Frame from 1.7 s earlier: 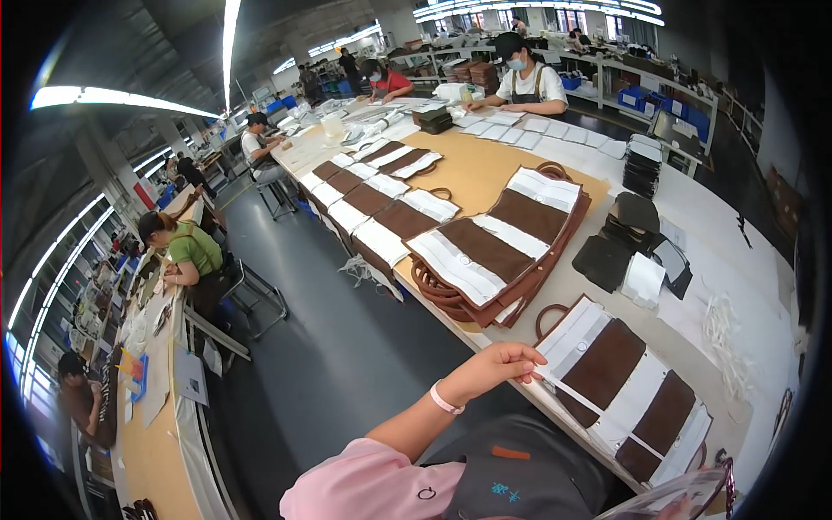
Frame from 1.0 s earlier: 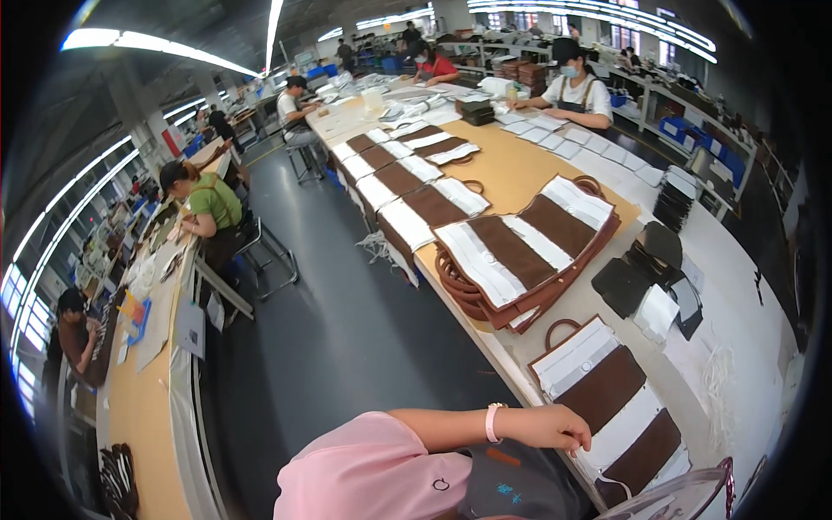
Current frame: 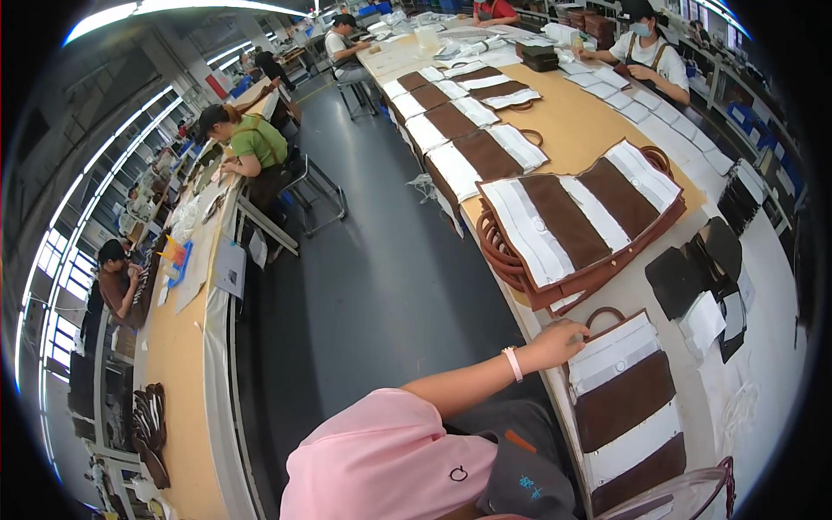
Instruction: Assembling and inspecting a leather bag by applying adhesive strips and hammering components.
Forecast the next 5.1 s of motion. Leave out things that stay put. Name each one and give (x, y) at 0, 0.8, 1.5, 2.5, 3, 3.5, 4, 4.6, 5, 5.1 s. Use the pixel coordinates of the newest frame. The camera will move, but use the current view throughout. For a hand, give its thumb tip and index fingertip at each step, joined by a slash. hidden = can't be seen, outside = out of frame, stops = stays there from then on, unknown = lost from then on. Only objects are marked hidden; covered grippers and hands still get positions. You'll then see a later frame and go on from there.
long narrow white strip: (602, 507) outside outside (660, 450) (659, 450) (659, 449) (634, 360) (633, 359) (650, 455) (638, 373)
left hand: (581, 345)/(586, 334) (578, 338)/(583, 332) (580, 354)/(598, 332) (609, 372)/(626, 345) (613, 373)/(626, 342) (615, 379)/(628, 340) (609, 372)/(628, 341) (608, 376)/(631, 348) (611, 384)/(632, 355) (612, 381)/(635, 354)

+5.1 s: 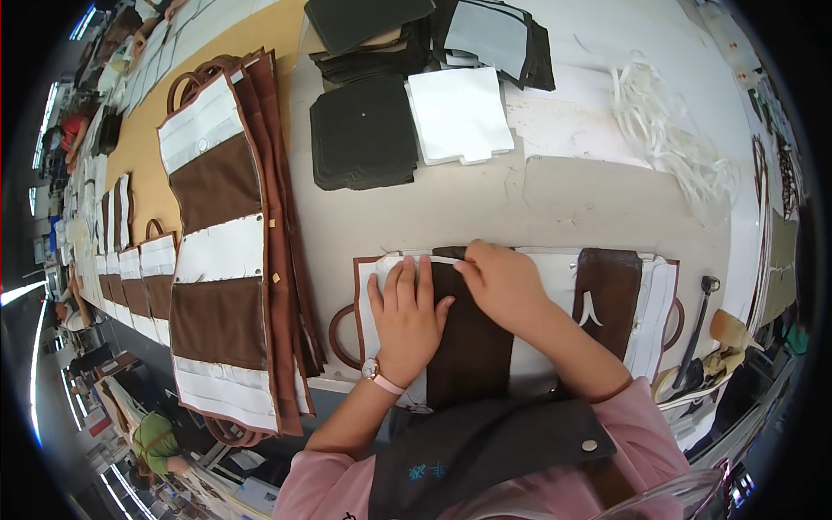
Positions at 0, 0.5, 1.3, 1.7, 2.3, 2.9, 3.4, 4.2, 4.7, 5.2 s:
long narrow white strip: (455, 261) (501, 257) (498, 259) (496, 258) (505, 261) (525, 258) (526, 252) (545, 257) stops
left hand: (445, 300)/(424, 258) (454, 312)/(439, 265) (455, 304)/(445, 261) (467, 298)/(450, 258) (484, 296)/(481, 253) (502, 306)/(501, 263) (508, 299)/(506, 258) (525, 293)/(531, 257) (534, 293)/(548, 257) (557, 284)/(575, 258)
right hand: (464, 266)/(475, 265) (511, 258)/(522, 262) (508, 258)/(519, 260) (506, 257)/(518, 263) (506, 264)/(518, 263) (542, 256)/(551, 262) (539, 255)/(549, 259) (591, 256)/(600, 259) (587, 255)/(598, 261) (630, 266)/(637, 269)

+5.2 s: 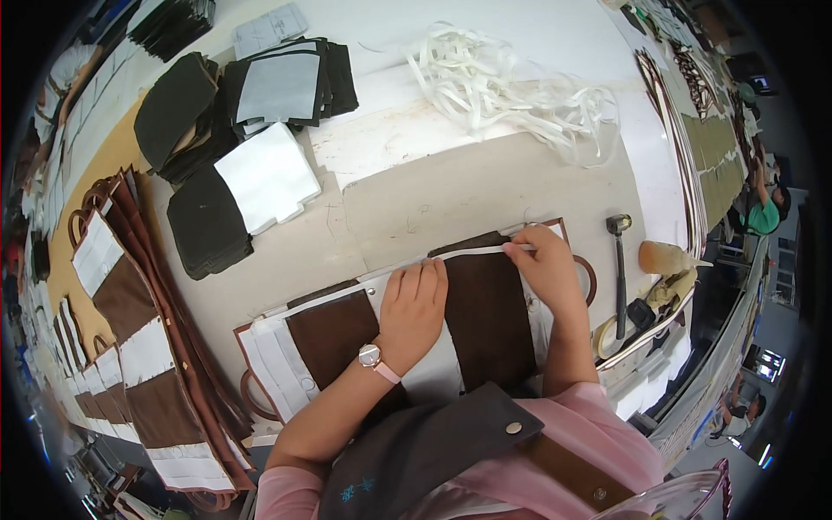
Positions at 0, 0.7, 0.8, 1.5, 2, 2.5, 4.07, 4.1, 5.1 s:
long narrow white strip: (402, 270) (402, 274) (401, 273) (400, 271) (404, 276) (408, 273) (404, 276) (396, 276) (385, 276)
left hand: (432, 291)/(438, 261) (446, 289)/(459, 255) (444, 288)/(458, 255) (483, 273)/(494, 244) (480, 272)/(499, 243) (496, 270)/(511, 238) (497, 268)/(514, 232) (496, 268)/(511, 231) (321, 342)/(289, 313)
right hand: (507, 245)/(517, 245) (508, 237)/(518, 236) (506, 237)/(517, 236) (525, 234)/(535, 235) (532, 234)/(538, 237) (533, 234)/(541, 237) (517, 257)/(525, 234) (515, 256)/(524, 233) (433, 288)/(435, 249)

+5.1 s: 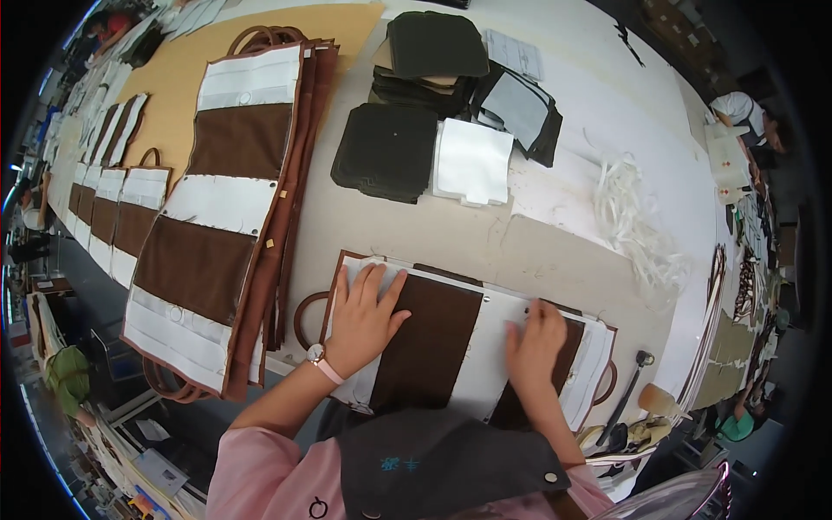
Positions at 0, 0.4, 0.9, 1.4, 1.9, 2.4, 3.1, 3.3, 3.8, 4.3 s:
left hand: (403, 312)/(402, 271) (395, 314)/(389, 272) (395, 306)/(389, 267) (383, 309)/(381, 271) (372, 301)/(371, 268) (360, 296)/(368, 258) (359, 293)/(370, 259) (362, 294)/(371, 261) (376, 298)/(388, 268) (384, 303)/(392, 269)
right hand: (512, 327)/(537, 300) (406, 304)/(406, 272) (400, 270)/(397, 254) (402, 270)/(390, 260) (403, 282)/(387, 265) (394, 283)/(382, 266) (395, 287)/(385, 269) (402, 280)/(394, 264) (410, 270)/(409, 263) (415, 274)/(405, 265)

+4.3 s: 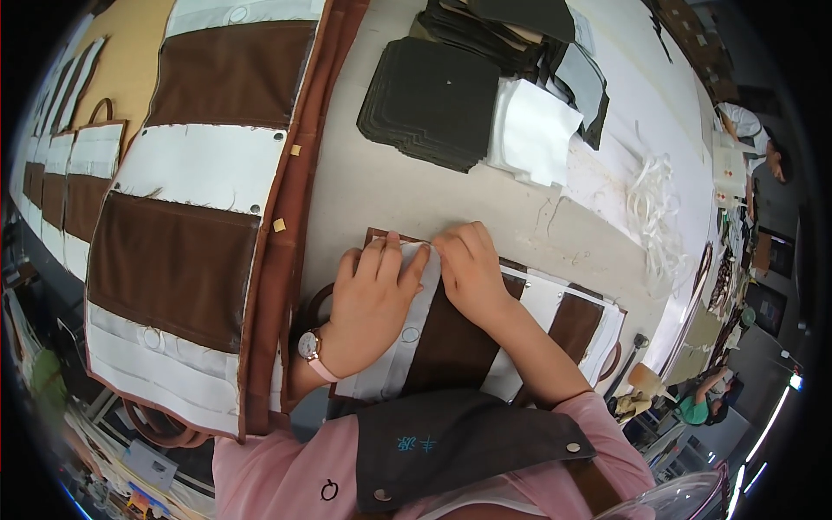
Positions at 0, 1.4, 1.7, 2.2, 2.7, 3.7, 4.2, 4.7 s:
left hand: (411, 287)/(425, 248) (412, 281)/(398, 240) (415, 281)/(434, 251) (412, 276)/(428, 246) (413, 267)/(408, 234) (443, 298)/(456, 270) (448, 295)/(452, 260) (444, 296)/(444, 253)
right hand: (446, 252)/(438, 243) (450, 254)/(455, 247) (445, 241)/(447, 242) (451, 262)/(444, 259) (441, 263)/(435, 248) (477, 265)/(485, 259) (472, 268)/(474, 256) (472, 298)/(478, 274)

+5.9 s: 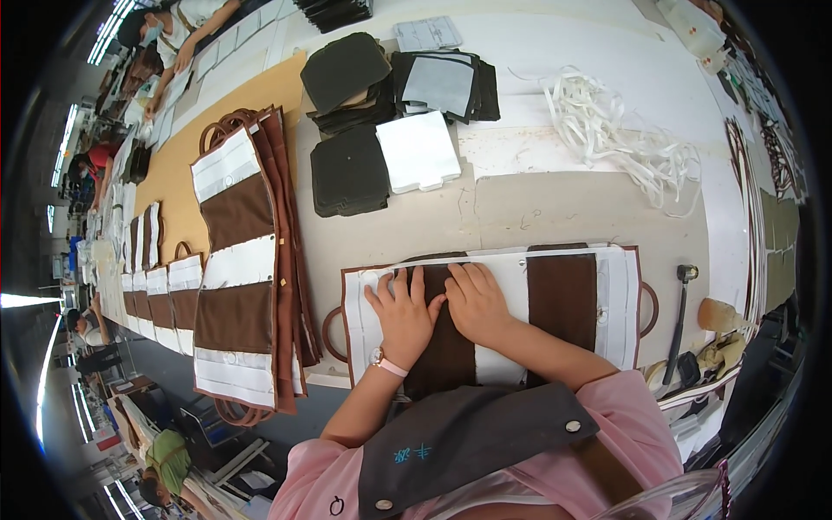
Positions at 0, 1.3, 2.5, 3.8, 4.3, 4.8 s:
right hand: (453, 299)/(450, 276) (451, 298)/(449, 266) (443, 281)/(431, 260) (431, 277)/(421, 269) stops

